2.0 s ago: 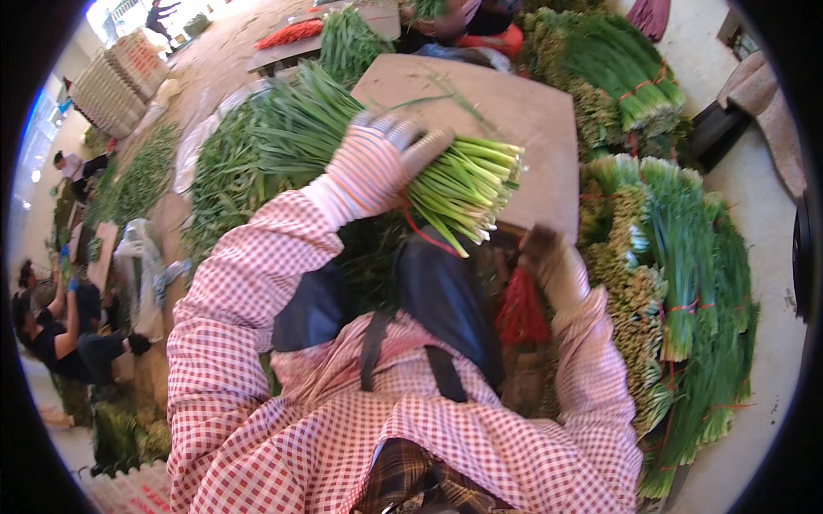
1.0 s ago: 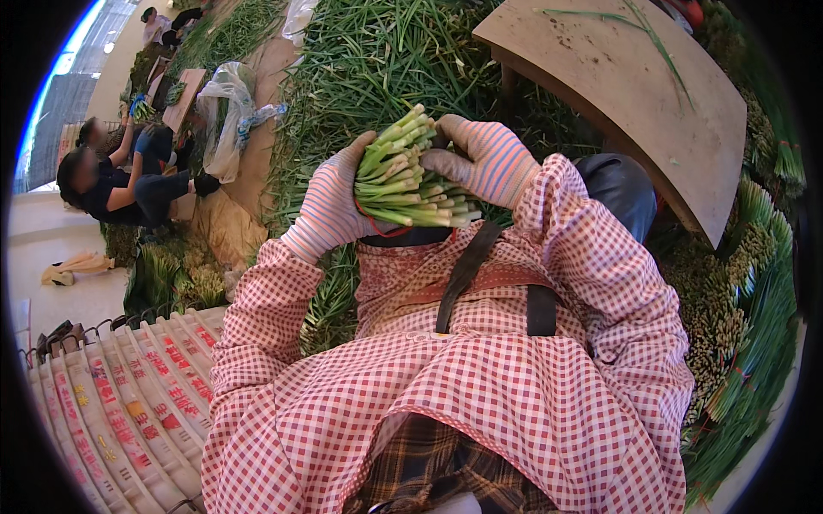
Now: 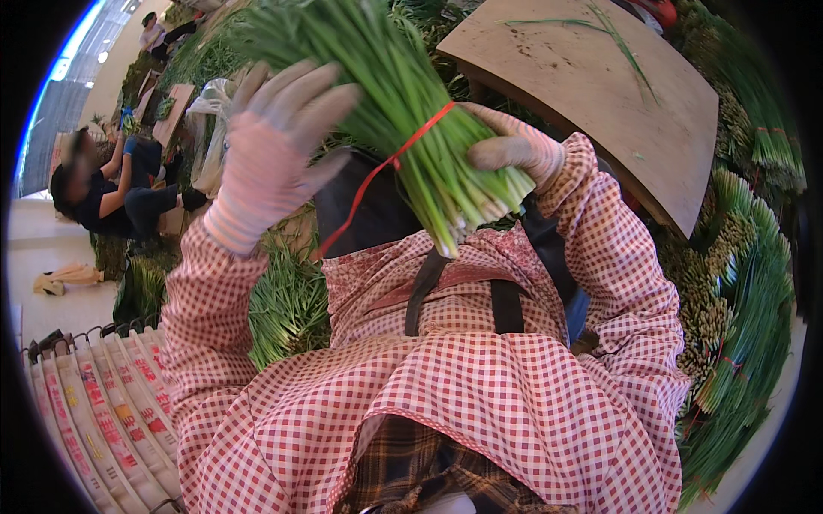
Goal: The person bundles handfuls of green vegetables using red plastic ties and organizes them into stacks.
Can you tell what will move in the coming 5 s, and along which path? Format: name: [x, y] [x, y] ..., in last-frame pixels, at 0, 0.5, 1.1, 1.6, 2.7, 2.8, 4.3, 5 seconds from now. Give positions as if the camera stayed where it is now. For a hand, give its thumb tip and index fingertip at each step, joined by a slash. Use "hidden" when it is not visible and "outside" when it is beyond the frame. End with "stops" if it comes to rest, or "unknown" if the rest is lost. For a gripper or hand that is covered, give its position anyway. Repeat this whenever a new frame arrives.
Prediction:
green vegetable bundle with red tie: [399, 109] [388, 113] outside [672, 78] [606, 167] [610, 171] [606, 150] [725, 326]
left hand: [344, 160]/[354, 99] [323, 96]/[399, 78] [452, 25]/[458, 2] [655, 90]/[664, 119] [608, 141]/[634, 155] [607, 138]/[633, 153] [606, 129]/[638, 153] [661, 316]/[656, 321]
right hand: [472, 155]/[429, 118] [493, 95]/[487, 94] [583, 106]/[599, 30] [663, 113]/[672, 94] [699, 16]/[703, 16] unknown

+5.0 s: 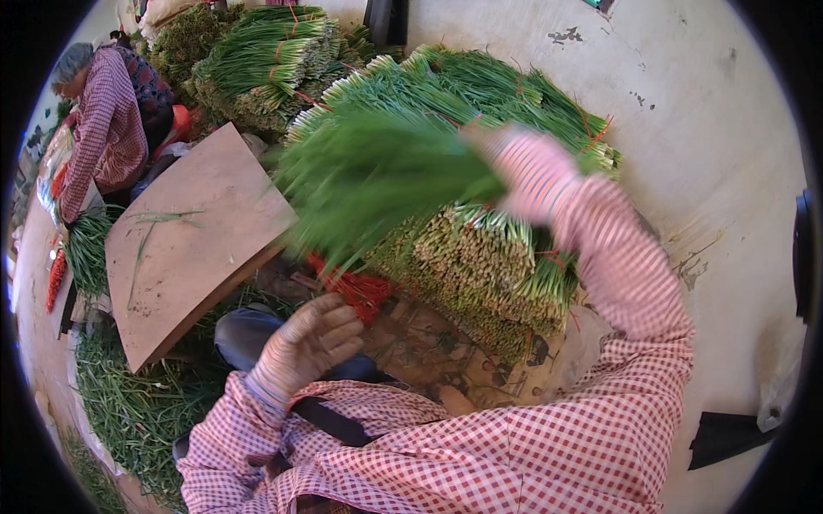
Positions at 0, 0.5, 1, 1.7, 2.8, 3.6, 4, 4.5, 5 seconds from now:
green vegetable bundle with red tie: [424, 167] [557, 157] [557, 157] hidden hidden hidden hidden hidden hidden
red plastic tie: hidden hidden hidden hidden hidden hidden [367, 312] [243, 263] [214, 255]
left hand: [311, 311]/[337, 300] [264, 286]/[266, 276] [279, 256]/[283, 213] [281, 252]/[287, 210] [285, 222]/[267, 195] [239, 250]/[231, 236] [124, 364]/[118, 374] [183, 480]/[175, 477] outside
right hand: [498, 191]/[473, 147] [407, 337]/[395, 321] [413, 338]/[414, 338] [408, 320]/[421, 318] [428, 364]/[427, 365] [413, 353]/[421, 349] [347, 302]/[340, 297] [187, 184]/[189, 181] [200, 283]/[178, 252]

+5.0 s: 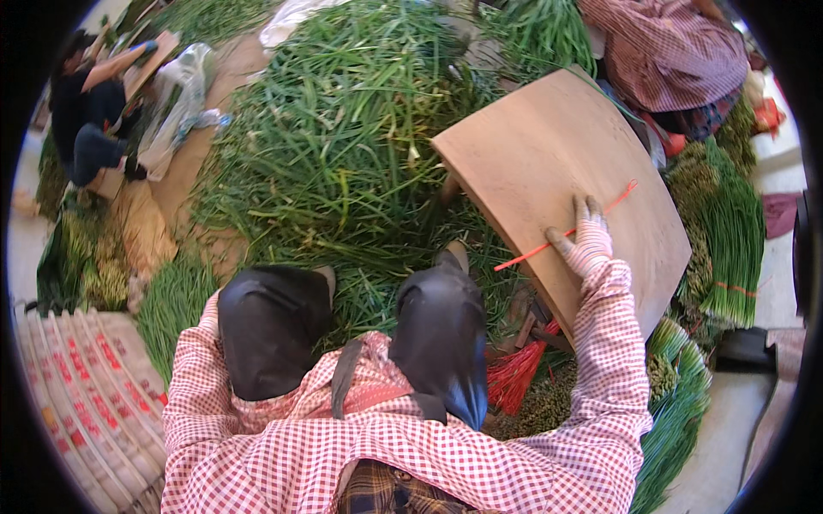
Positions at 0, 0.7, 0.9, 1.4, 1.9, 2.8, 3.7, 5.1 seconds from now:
red plastic tie: [570, 233] hidden hidden hidden [515, 223] [515, 223] hidden hidden
left hand: [227, 285]/[238, 284] [280, 385]/[289, 380] [297, 385]/[295, 374] [293, 393]/[291, 385] [259, 367]/[258, 354] [242, 359]/[234, 348] [212, 372]/[188, 380] [193, 347]/[201, 346]
right hand: [551, 236]/[580, 195] [321, 263]/[306, 230] [258, 289]/[239, 255] [258, 237]/[260, 232] [282, 294]/[289, 296] [237, 344]/[245, 350] [254, 307]/[266, 300] [208, 378]/[202, 348]

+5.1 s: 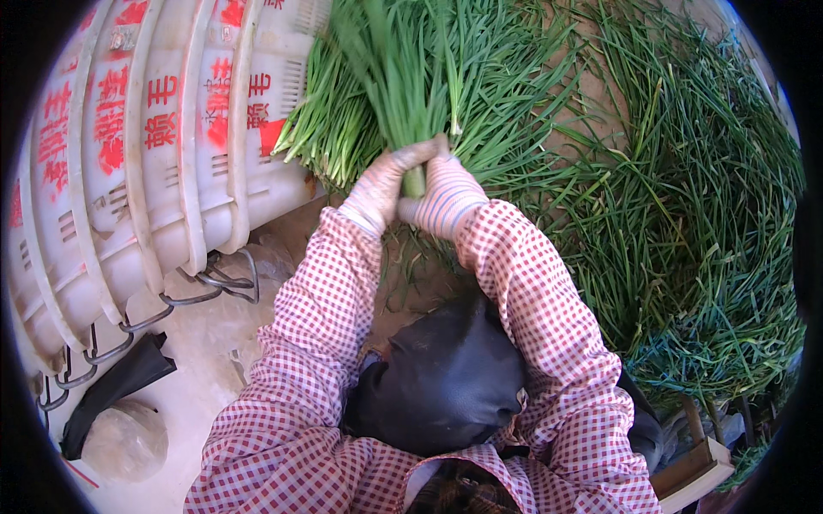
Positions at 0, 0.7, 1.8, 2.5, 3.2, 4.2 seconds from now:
untied handful of green vegetables: [405, 103] [394, 115] [511, 137] [512, 184] [548, 179] [679, 270]
left hand: [429, 144]/[432, 141] [379, 141]/[413, 138] [464, 198]/[463, 155] [439, 187]/[431, 169] [493, 237]/[494, 213] [486, 199]/[507, 158]
right hand: [392, 201]/[428, 140] [464, 125]/[481, 122] [494, 171]/[478, 154] [488, 211]/[473, 195] [546, 212]/[519, 200] [669, 354]/[635, 309]

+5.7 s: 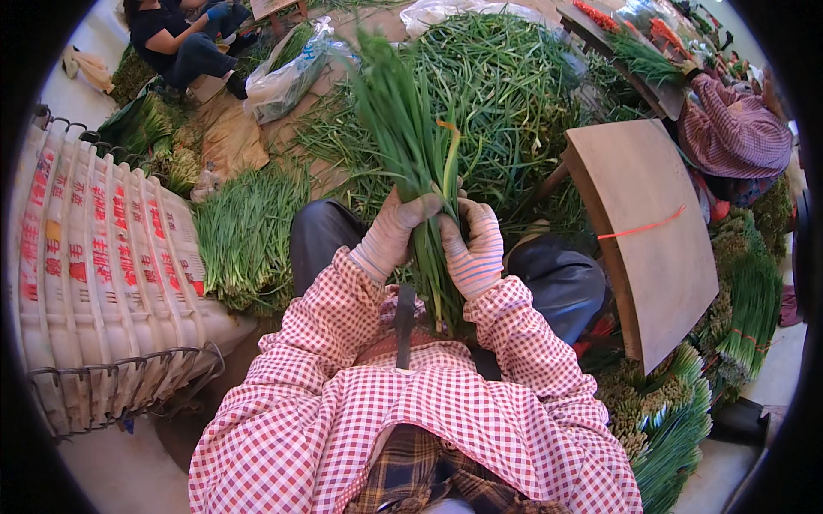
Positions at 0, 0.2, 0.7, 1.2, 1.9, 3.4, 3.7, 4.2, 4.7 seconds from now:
red plastic tie: [643, 227] [643, 227] [643, 227] [643, 227] [643, 227] [643, 227] [643, 227] [643, 227] [649, 253]
untied handful of green vegetables: [418, 180] [410, 177] [355, 111] [380, 74] [418, 61] [303, 129] [320, 124] [275, 107] [448, 80]
tuft of green and yellowed leaves: hidden [488, 160] [553, 131] [500, 112] hidden [520, 182] hidden hidden hidden
left hand: [436, 195]/[447, 178] [423, 179]/[432, 159] [324, 62]/[332, 61] [382, 41]/[385, 41] [387, 20]/[401, 20] [269, 95]/[271, 76] [303, 89]/[307, 71] [262, 76]/[272, 63] [456, 68]/[452, 48]
right hand: [443, 218]/[451, 201] [478, 199]/[476, 188] [558, 172]/[543, 169] [472, 154]/[485, 124] [470, 152]/[472, 141] [472, 211]/[476, 180] [406, 196]/[418, 180] [465, 244]/[465, 212] [632, 245]/[652, 230]

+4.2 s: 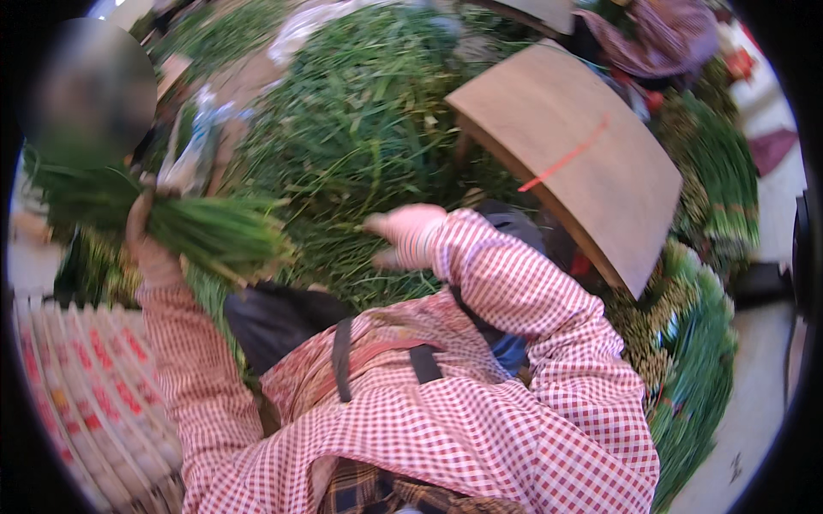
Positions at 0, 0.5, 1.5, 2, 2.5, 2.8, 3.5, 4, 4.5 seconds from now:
red plastic tie: [566, 159] [593, 182] stops
untied handful of green vegetables: [167, 216] [288, 122] [634, 57] [272, 193] [317, 322] [322, 312] [358, 319] [352, 318] [330, 317]
left hand: [144, 197]/[148, 178] [286, 108]/[284, 85] [551, 135]/[526, 137] [290, 203]/[306, 191] [328, 382]/[337, 330] [326, 365]/[335, 314] [354, 368]/[356, 314] [343, 370]/[347, 314] [324, 362]/[337, 315]
right hand: [387, 260]/[379, 227] [572, 182]/[589, 157] [591, 51]/[599, 40] [335, 294]/[297, 261] [364, 235]/[352, 206] [362, 233]/[353, 229] [340, 285]/[332, 259] [322, 211]/[327, 219] [348, 224]/[343, 233]

